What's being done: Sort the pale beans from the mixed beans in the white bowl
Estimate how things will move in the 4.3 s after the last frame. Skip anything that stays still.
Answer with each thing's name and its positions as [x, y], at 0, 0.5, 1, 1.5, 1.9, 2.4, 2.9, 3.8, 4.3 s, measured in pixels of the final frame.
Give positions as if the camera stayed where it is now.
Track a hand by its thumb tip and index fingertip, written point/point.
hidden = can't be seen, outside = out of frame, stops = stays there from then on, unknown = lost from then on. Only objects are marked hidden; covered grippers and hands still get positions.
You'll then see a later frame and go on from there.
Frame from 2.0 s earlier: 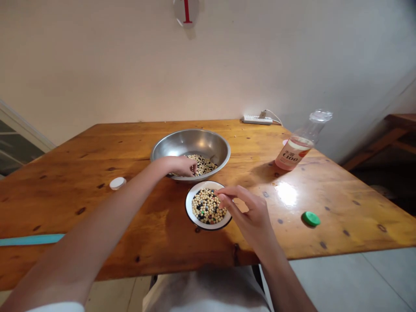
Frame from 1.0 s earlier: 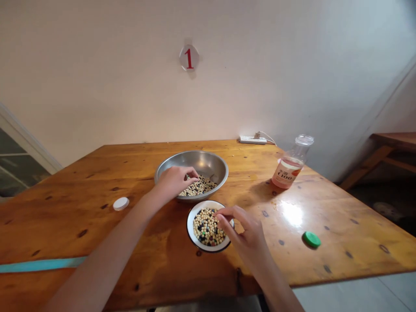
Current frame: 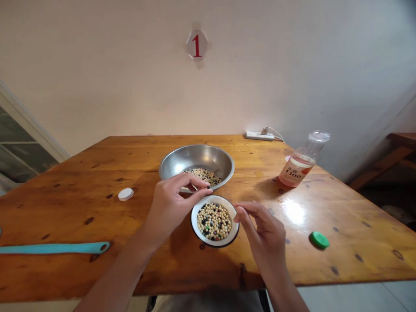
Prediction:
small black bean: [209, 187] [210, 193] [212, 198] hidden hidden hidden hidden hidden hidden
left hand: [209, 187]/[207, 188] [210, 194]/[207, 197] [210, 199]/[210, 201] [204, 211]/[214, 202] [206, 209]/[214, 204] [207, 212]/[207, 206] [209, 215]/[213, 215] [197, 204]/[195, 202] [209, 216]/[214, 218]
right hand: [239, 207]/[234, 211] [230, 211]/[225, 216] [229, 212]/[224, 216] [230, 211]/[224, 215] [227, 213]/[223, 217] [222, 215]/[219, 219] [217, 217]/[214, 218] [229, 211]/[227, 205] [217, 221]/[214, 224]

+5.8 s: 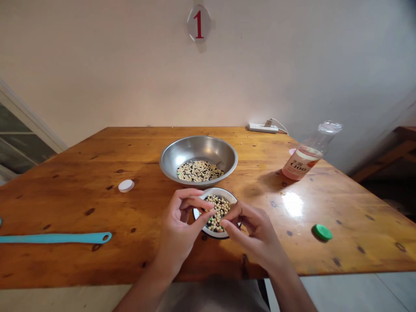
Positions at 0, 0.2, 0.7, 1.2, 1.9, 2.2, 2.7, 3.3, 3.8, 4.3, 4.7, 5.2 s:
left hand: [213, 209]/[201, 195] [213, 210]/[200, 196] [213, 211]/[203, 200] [211, 209]/[218, 206] [211, 203]/[216, 202] [211, 205]/[215, 206] [212, 205]/[216, 207] [208, 203]/[204, 188] [208, 203]/[201, 187] [210, 205]/[206, 191] [214, 207]/[208, 190] [211, 201]/[211, 198]
right hand: [220, 219]/[226, 231] [221, 219]/[226, 230] [221, 220]/[226, 231] [220, 213]/[220, 222] [222, 210]/[220, 216] [220, 208]/[218, 211] [219, 207]/[215, 204] [225, 207]/[220, 213] [222, 210]/[219, 217] [221, 209]/[220, 221] [221, 208]/[219, 217] [224, 206]/[220, 212]

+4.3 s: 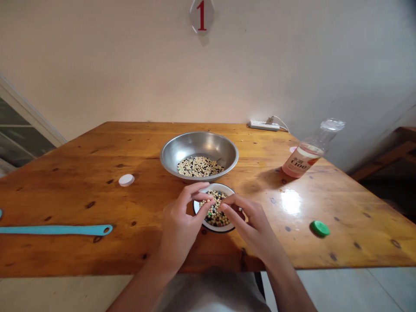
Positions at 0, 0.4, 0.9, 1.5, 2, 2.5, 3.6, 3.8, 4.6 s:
left hand: [210, 199]/[206, 185] [214, 201]/[208, 185] [211, 195]/[212, 193] [203, 192]/[204, 195] [200, 193]/[201, 196] [193, 175]/[195, 174] [213, 177]/[212, 176] [209, 179]/[210, 180] [205, 173]/[209, 178]
right hand: [221, 204]/[220, 215] [221, 203]/[219, 212] [224, 201]/[220, 206] [221, 201]/[219, 204] [222, 200]/[219, 204] [269, 196]/[263, 204] unknown

